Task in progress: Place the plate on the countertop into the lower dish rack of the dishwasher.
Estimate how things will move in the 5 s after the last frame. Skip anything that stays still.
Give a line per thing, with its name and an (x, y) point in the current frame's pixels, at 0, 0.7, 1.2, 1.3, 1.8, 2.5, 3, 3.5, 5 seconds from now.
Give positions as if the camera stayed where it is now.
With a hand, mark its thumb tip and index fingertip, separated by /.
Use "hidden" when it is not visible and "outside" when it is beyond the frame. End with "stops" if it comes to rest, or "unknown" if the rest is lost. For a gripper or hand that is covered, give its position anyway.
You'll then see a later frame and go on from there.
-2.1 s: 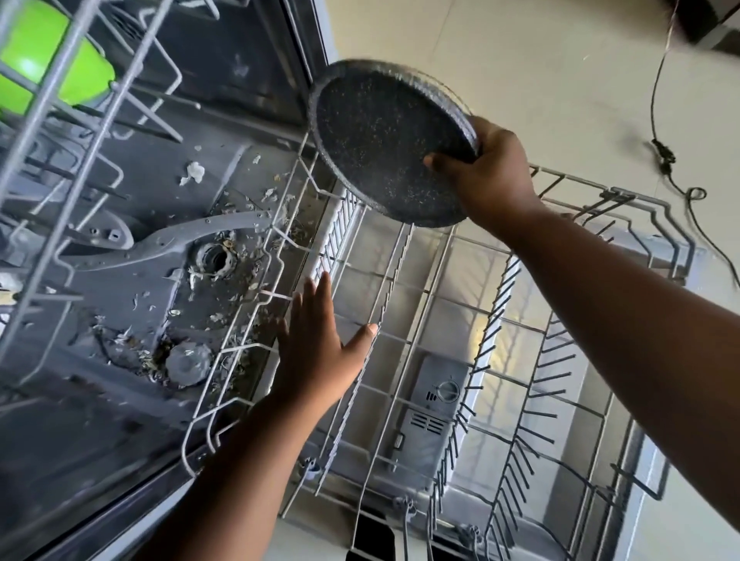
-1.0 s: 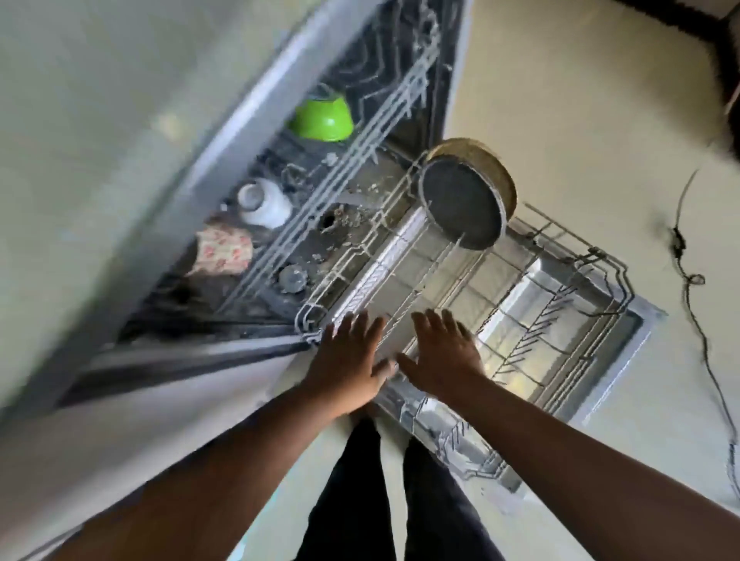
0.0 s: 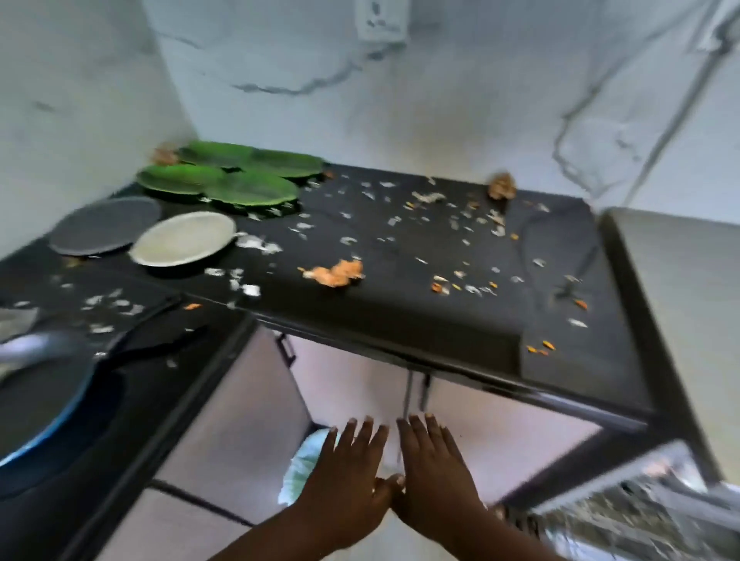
gray speckled plate: (105, 226) (105, 226) (105, 226) (105, 226) (104, 219) (94, 209) (185, 160) (461, 235) outside
cream round plate: (183, 238) (183, 238) (183, 238) (183, 238) (180, 236) (196, 205) (301, 185) (645, 331) outside
left hand: (411, 468)/(390, 412) (224, 281)/(197, 250) (119, 234)/(118, 235) (95, 238)/(102, 242) (87, 225)/(102, 237) (94, 207)/(97, 218) (185, 188)/(181, 184) (441, 290)/(442, 284) outside
right hand: (382, 469)/(396, 405) (222, 288)/(258, 249) (223, 240)/(230, 247) (221, 242)/(229, 250) (207, 238)/(217, 254) (226, 214)/(228, 218) (331, 210)/(328, 215) (678, 394)/(665, 385) outside

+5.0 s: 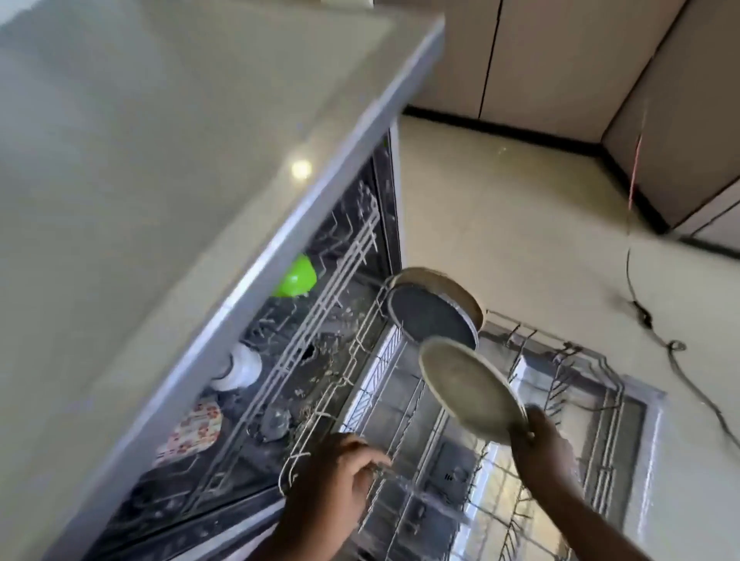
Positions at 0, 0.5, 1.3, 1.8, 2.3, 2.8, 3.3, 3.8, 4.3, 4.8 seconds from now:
gray speckled plate: (422, 495) (423, 423) (413, 408) (419, 335) (407, 344) (409, 349) (415, 358) (415, 358) (415, 358) hidden
cream round plate: (472, 390) (421, 325) (419, 363) (419, 363) (419, 363) (419, 363) (419, 363) (419, 363) hidden hidden
left hand: (368, 474)/(390, 448) (381, 428)/(389, 416) (376, 404)/(384, 394) (389, 382)/(359, 341) (387, 420)/(362, 379) (395, 439)/(373, 399) (387, 510)/(358, 458) outside unknown
right hand: (514, 426)/(513, 428) (454, 347)/(460, 339) (444, 395)/(438, 380) (439, 351)/(444, 351) (427, 360)/(431, 355) (429, 381)/(445, 388) (440, 496)/(450, 458) outside unknown

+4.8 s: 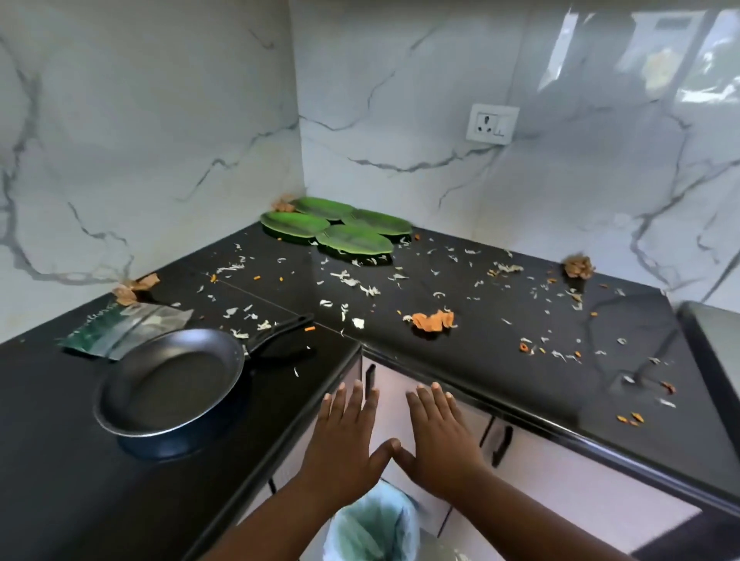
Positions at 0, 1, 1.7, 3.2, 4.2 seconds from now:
green leaf-shaped plate: (294, 223) (294, 223) (296, 222) (373, 244) outside
green leaf-shaped plate: (354, 239) (354, 239) (356, 238) (476, 283) outside
left hand: (396, 443)/(376, 379) (347, 245)/(322, 224) (298, 224)/(294, 230) (353, 231)/(359, 231) outside
right hand: (388, 443)/(414, 434) (368, 253)/(383, 231) (371, 242)/(370, 251) (504, 265)/(490, 268) outside

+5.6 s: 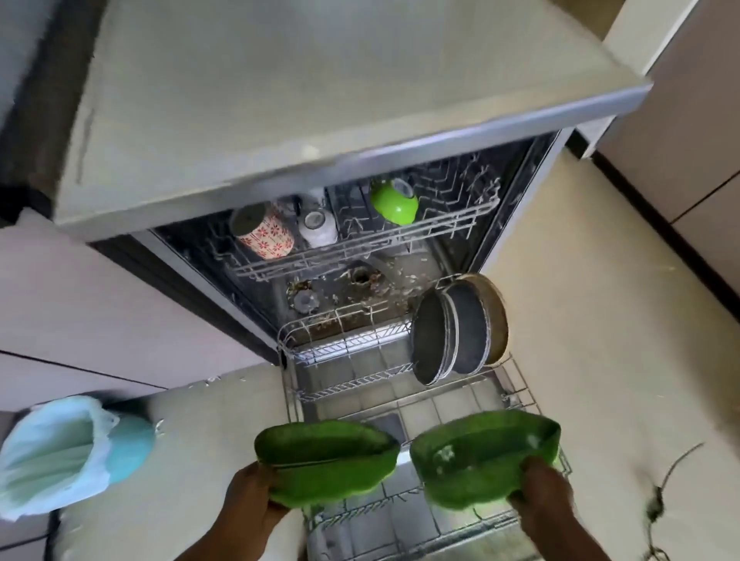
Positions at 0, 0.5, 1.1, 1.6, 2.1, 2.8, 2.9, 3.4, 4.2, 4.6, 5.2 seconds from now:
green leaf-shaped plate: (327, 462) (357, 442) (353, 441) (357, 438) (349, 443) stops
green leaf-shaped plate: (486, 457) (475, 404) (466, 402) stops
left hand: (287, 467)/(307, 448) (330, 467)/(335, 458) (322, 463)/(304, 451) (336, 459)/(329, 449) outside/(285, 519) outside outside unknown
right hand: (519, 466)/(511, 462) (495, 392)/(496, 390) (488, 402)/(505, 398) (486, 427)/(513, 420) (383, 552)/(411, 499) outside outside outside outside outside outside

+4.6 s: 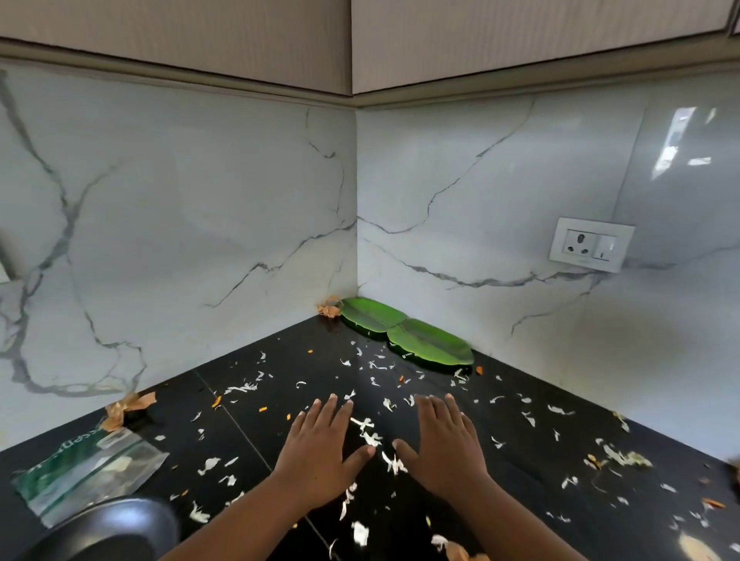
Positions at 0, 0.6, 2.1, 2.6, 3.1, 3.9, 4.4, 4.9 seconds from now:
green leaf-shaped plate: (371, 315) (371, 315) (340, 372) (355, 479) outside hidden hidden hidden
green leaf-shaped plate: (430, 342) (430, 342) (517, 386) outside hidden hidden hidden hidden
left hand: (374, 447)/(349, 392) (363, 360)/(350, 350) (305, 365)/(328, 361) unknown
right hand: (395, 435)/(417, 388) (417, 374)/(429, 382) (548, 383)/(535, 393) unknown

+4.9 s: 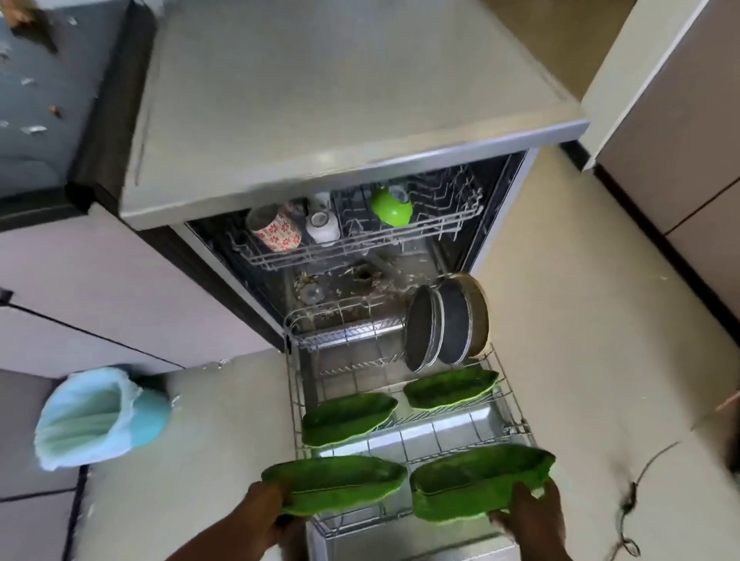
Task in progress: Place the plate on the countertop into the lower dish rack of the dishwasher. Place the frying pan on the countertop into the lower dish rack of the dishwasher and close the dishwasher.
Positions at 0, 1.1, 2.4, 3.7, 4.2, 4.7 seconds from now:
green leaf-shaped plate: (334, 482) (362, 460) outside hidden hidden hidden
green leaf-shaped plate: (481, 480) (463, 433) outside hidden hidden hidden
left hand: (294, 489)/(298, 484) (338, 472)/(328, 468) outside outside outside outside
right hand: (514, 485)/(524, 465) (487, 428)/(495, 427) outside outside outside outside

